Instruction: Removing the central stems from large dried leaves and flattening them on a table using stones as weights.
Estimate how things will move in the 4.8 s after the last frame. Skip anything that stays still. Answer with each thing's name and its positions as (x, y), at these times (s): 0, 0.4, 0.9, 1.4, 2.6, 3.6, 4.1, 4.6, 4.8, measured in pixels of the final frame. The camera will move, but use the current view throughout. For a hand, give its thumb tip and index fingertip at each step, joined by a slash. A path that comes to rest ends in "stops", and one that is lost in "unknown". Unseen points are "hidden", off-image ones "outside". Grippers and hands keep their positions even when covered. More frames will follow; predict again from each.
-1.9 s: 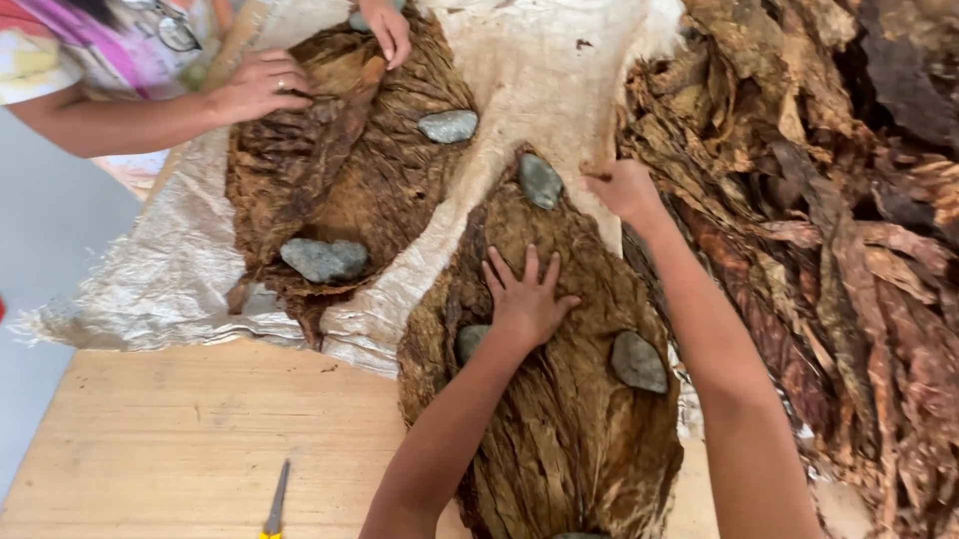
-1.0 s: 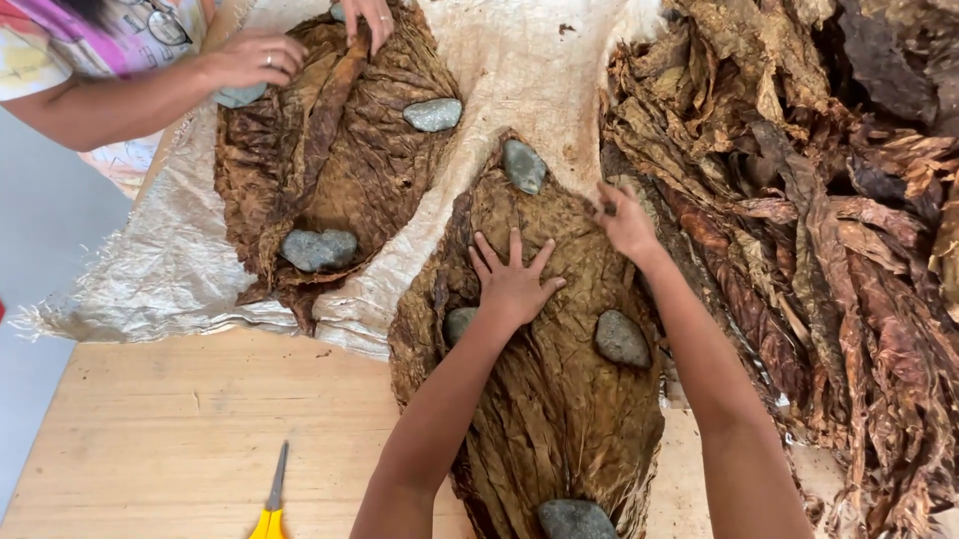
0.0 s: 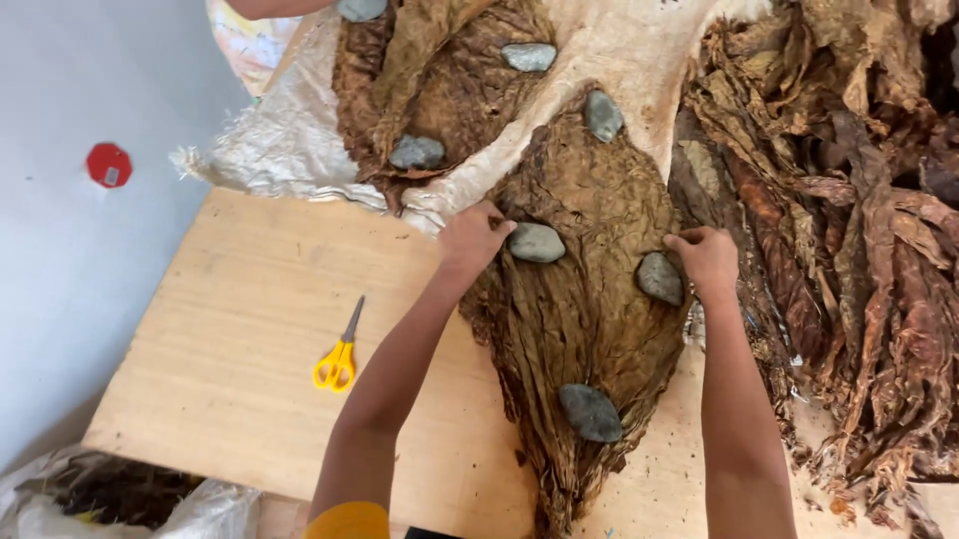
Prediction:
left hand: (513, 222)/(498, 219) (502, 223)/(494, 222) (499, 209)/(490, 200) (526, 202)/(510, 197) (502, 206)/(482, 206) (518, 179)/(496, 179) (560, 168)/(547, 162) (606, 200)/(580, 162) (588, 186)/(570, 151)
right hand: (660, 240)/(680, 240) (614, 238)/(619, 232) (618, 233)/(630, 197) (684, 214)/(693, 210) (552, 258)/(551, 218) (669, 180)/(679, 185) (680, 169)/(689, 168) (605, 204)/(619, 166) (656, 193)/(661, 167)

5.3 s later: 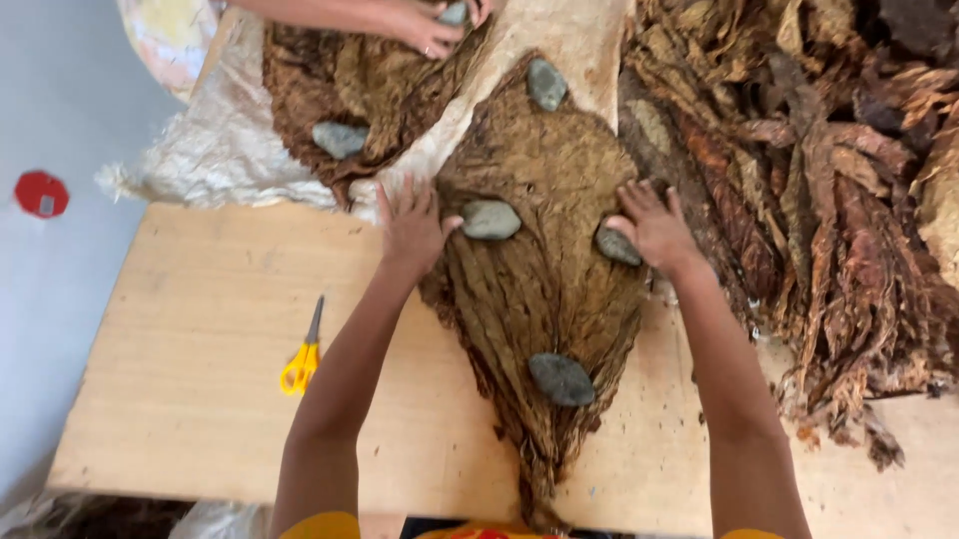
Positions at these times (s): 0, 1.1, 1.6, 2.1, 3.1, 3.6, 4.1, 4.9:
large dried tan leaf with a hole: (817, 172) (817, 172) (817, 172) (817, 172) (817, 172) (818, 180) (742, 355) (688, 374)
left hand: (461, 215)/(436, 191) (526, 288)/(492, 251) (522, 295)/(491, 255) (525, 292)/(496, 252) outside (383, 209)/(407, 208) (650, 408)/(651, 385) (699, 392)/(695, 386)
right hand: (604, 221)/(617, 188) (530, 285)/(546, 241) (535, 257)/(550, 234) (515, 172)/(529, 146) (825, 304)/(846, 302) (853, 282)/(850, 287) (752, 424)/(760, 398) (689, 425)/(713, 403)

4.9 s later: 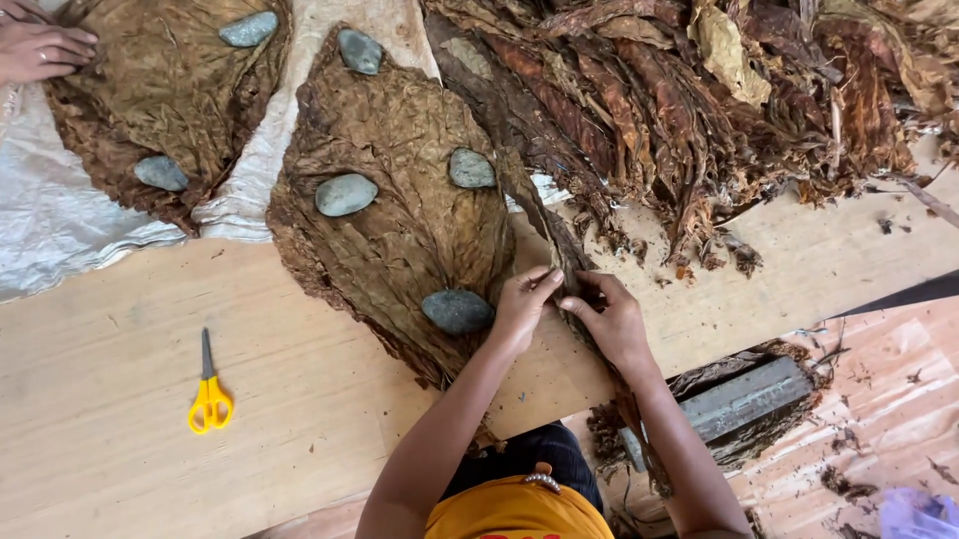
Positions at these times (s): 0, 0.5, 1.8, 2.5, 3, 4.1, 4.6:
large dried tan leaf with a hole: (566, 262) (592, 282) (617, 342) (618, 326) (608, 340) (590, 343) (591, 337)
left hand: (566, 269)/(564, 266) (529, 267)/(534, 270) (568, 273)/(563, 265) (556, 253)/(555, 248) (576, 310)/(562, 295) (568, 270)/(564, 262) (561, 265)/(568, 266)
right hand: (563, 299)/(579, 272) (648, 266)/(632, 271) (646, 255)/(637, 270) (661, 281)/(657, 285) (613, 284)/(609, 278) (588, 290)/(585, 303) (581, 272)/(585, 269)

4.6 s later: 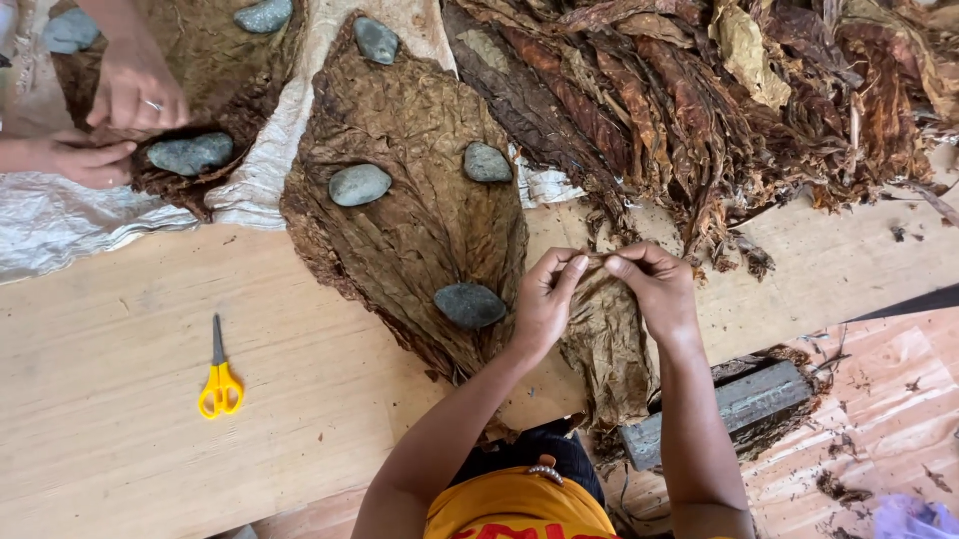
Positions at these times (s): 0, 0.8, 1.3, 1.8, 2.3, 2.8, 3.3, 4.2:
large dried tan leaf with a hole: (607, 332) (649, 329) (709, 279) (489, 141) (429, 182) (443, 185) (429, 183) (425, 208)
left hand: (584, 258)/(591, 259) (666, 373)/(655, 358) (643, 354)/(593, 341) (390, 155)/(388, 131) (376, 161)/(362, 167) (393, 207)/(389, 204) (284, 165)/(289, 166) (348, 215)/(317, 207)
right hand: (603, 266)/(607, 263) (700, 308)/(695, 302) (826, 211)/(822, 198) outside (508, 138)/(510, 151) (498, 183)/(507, 182) (536, 111)/(528, 108) (504, 193)/(519, 172)

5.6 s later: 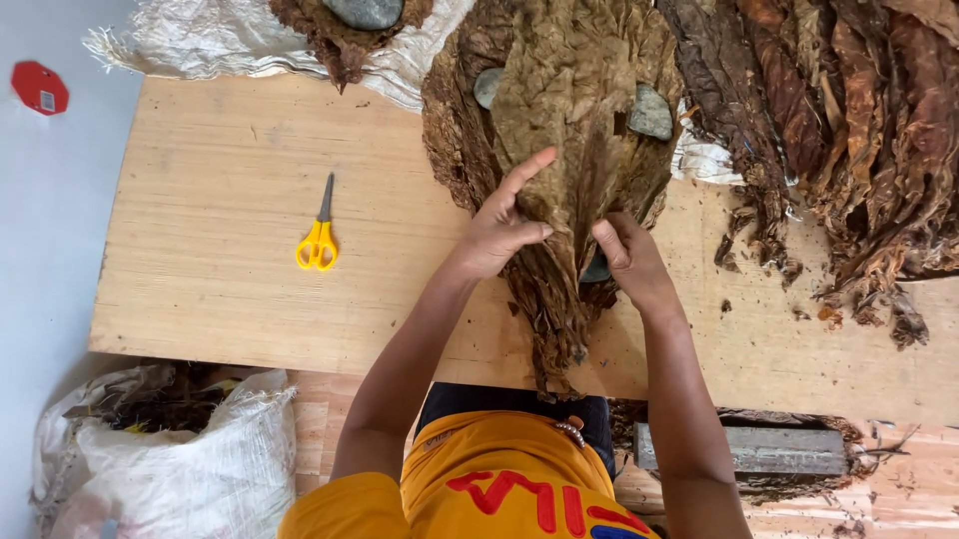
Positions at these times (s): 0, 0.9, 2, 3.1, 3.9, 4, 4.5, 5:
large dried tan leaf with a hole: (569, 120) (570, 132) (565, 130) (569, 121) (579, 96) (581, 89) (588, 104) (597, 111)
dark gray oval stone: (596, 266) hidden (611, 251) (579, 270) stops
left hand: (551, 229)/(549, 147) (570, 294)/(603, 276) (570, 300)/(582, 290) (575, 348)/(576, 317) (627, 63)/(610, 30) (625, 75)/(598, 37) (614, 118)/(579, 55) (646, 102)/(618, 59)
right hand: (591, 221)/(590, 217) (627, 216)/(622, 226) (616, 258)/(624, 213) (581, 298)/(576, 248) (613, 88)/(626, 97) (617, 82)/(623, 85) (640, 86)/(664, 62) (653, 88)/(660, 76)

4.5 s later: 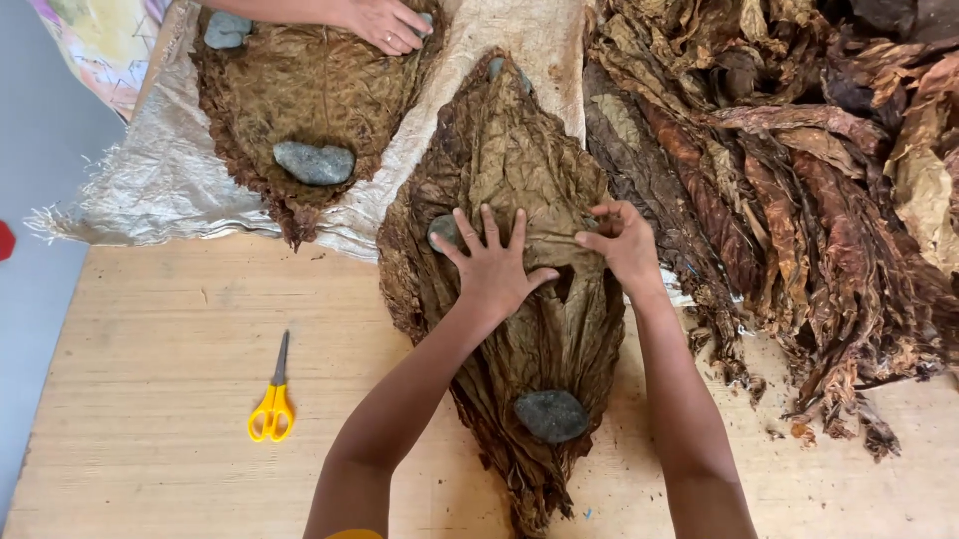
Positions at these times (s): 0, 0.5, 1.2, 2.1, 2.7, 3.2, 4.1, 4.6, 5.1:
gray-green angular stone: (593, 223) (593, 223) (593, 223) (593, 223) (593, 223) (593, 223) (625, 220) (585, 252) (615, 241)
left hand: (557, 270)/(518, 213) (585, 248)/(555, 208) (597, 278)/(556, 215) (594, 268)/(569, 208) (593, 274)/(567, 216) (597, 274)/(569, 213) (595, 276)/(565, 212) (597, 276)/(570, 212) (603, 281)/(574, 208)
right hand: (578, 237)/(597, 213) (592, 229)/(596, 218) (608, 297)/(613, 281) (575, 218)/(590, 212) (588, 244)/(598, 227) (610, 277)/(617, 246) (618, 232)/(629, 195) (582, 282)/(602, 237) (602, 262)/(622, 229)

